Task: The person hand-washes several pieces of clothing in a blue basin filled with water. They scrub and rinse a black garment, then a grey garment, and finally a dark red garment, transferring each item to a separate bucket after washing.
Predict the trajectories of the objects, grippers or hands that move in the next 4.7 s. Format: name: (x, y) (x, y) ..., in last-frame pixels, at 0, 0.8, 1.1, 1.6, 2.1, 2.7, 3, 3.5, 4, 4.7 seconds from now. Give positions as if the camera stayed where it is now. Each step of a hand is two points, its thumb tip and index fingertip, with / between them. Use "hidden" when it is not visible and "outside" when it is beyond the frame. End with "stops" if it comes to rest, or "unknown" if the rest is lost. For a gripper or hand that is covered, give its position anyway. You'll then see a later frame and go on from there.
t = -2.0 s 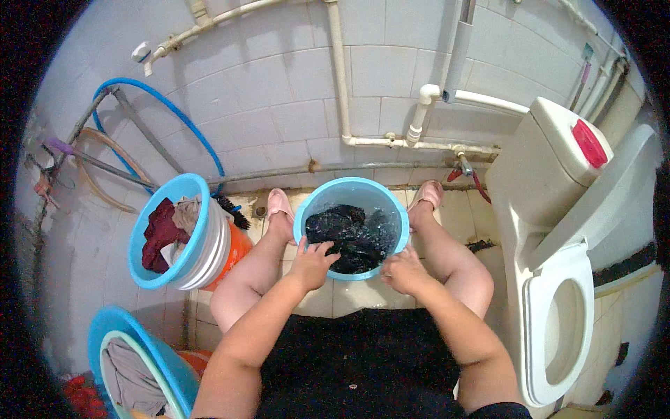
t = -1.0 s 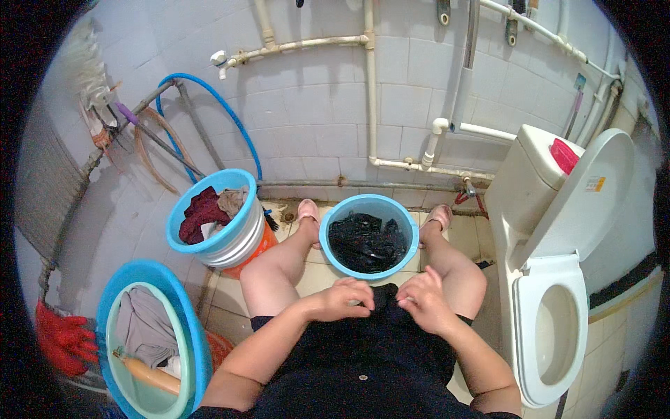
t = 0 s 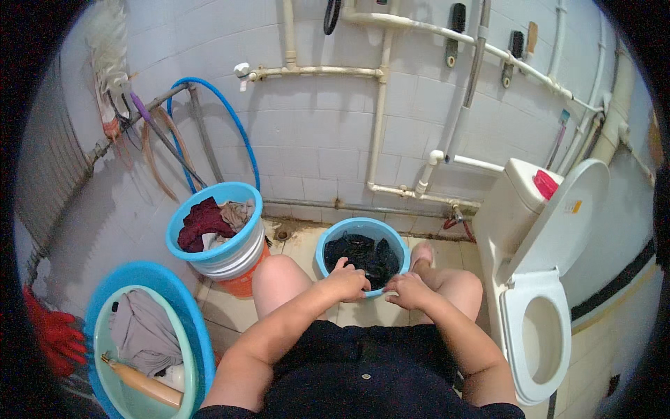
black garment: (361, 258) (361, 258) (362, 259) (374, 212) (377, 231) (368, 222) (367, 203) (376, 212) (362, 215) (359, 227)
left hand: (361, 298)/(366, 291) (358, 297)/(364, 276) (353, 260)/(348, 255) (371, 177)/(380, 169) (375, 228)/(355, 203) (364, 204)/(367, 203) (368, 202)/(371, 193) (374, 216)/(358, 186) (365, 197)/(361, 189) (337, 180)/(343, 179)
right hand: (388, 301)/(385, 293) (379, 244)/(379, 232) (383, 241)/(384, 230) (371, 206)/(384, 172) (385, 208)/(384, 189) (382, 202)/(391, 189) (395, 202)/(365, 219) (382, 191)/(396, 185) (397, 192)/(379, 207) (396, 198)/(400, 192)

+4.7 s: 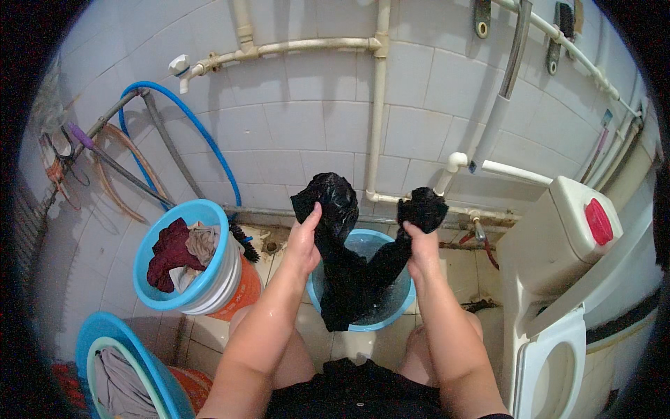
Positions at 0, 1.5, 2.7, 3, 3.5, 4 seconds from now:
black garment: (354, 262) (335, 264) (373, 286) (365, 285) (352, 247) (344, 277)
left hand: (320, 204)/(330, 199) (320, 241)/(321, 224) (303, 229)/(293, 210) (301, 228)/(295, 215) (303, 236)/(297, 224) (300, 239)/(296, 229)
right hand: (404, 222)/(410, 211) (389, 241)/(386, 240) (380, 303)/(382, 295) (386, 279)/(382, 273) (412, 219)/(403, 161) (373, 268)/(357, 254)

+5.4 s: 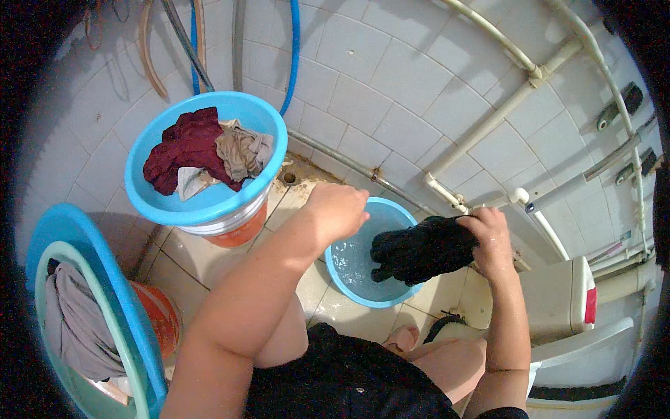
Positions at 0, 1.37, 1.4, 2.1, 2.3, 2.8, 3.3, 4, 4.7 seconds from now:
black garment: (424, 249) (384, 262) (389, 260) (376, 255) (388, 254) (380, 261) (409, 254) (378, 254) (374, 268)
left hand: (365, 217)/(358, 203) (376, 238)/(371, 222) (377, 238)/(372, 222) (368, 236)/(361, 219) (370, 236)/(367, 218) (370, 241)/(366, 221) (368, 229)/(362, 215) stops
right hand: (477, 236)/(463, 221) (411, 261)/(402, 248) (418, 255)/(409, 239) (392, 248)/(379, 239) (368, 271)/(355, 260) (370, 293)/(367, 290) (454, 252)/(440, 229) (385, 268)/(377, 244) (379, 260)/(373, 250)

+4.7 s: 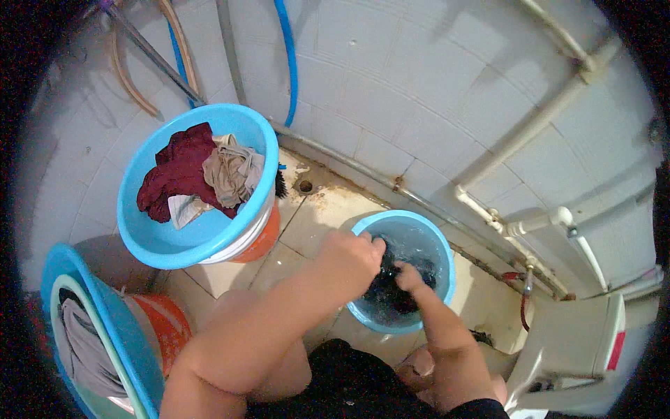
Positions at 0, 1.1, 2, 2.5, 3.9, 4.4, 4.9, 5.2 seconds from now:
black garment: (395, 285) (464, 219) (465, 231) (466, 268) (423, 281) (442, 220) (332, 107) hidden
left hand: (377, 270)/(372, 251) (434, 182)/(431, 167) (453, 220)/(469, 211) (432, 219)/(455, 233) (431, 285)/(439, 277) (378, 179)/(382, 176) (202, 88)/(243, 76) unknown
right hand: (400, 277)/(394, 264) (513, 264)/(508, 245) (513, 258)/(485, 230) (533, 268)/(522, 242) (446, 258)/(436, 257) (486, 249)/(473, 233) (435, 140)/(389, 129) (312, 171)/(299, 145)

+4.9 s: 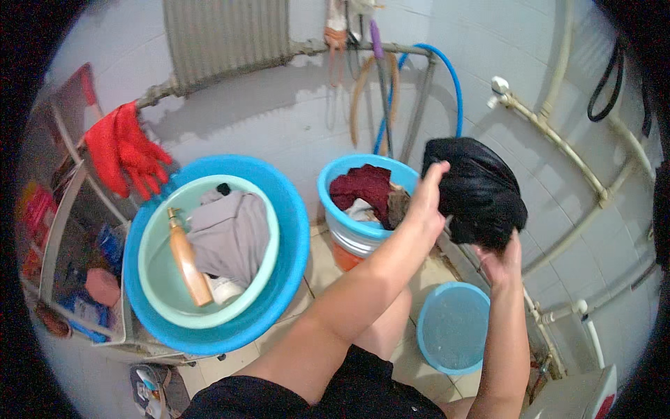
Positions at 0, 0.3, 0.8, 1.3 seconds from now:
black garment: (474, 193) (255, 108) (180, 208) (180, 208)
left hand: (445, 162)/(451, 163) (211, 124)/(215, 120) (286, 152)/(259, 146) (375, 194)/(378, 176)
right hand: (511, 220)/(493, 211) (466, 212)/(456, 203) (497, 262)/(491, 256) (494, 314)/(491, 311)

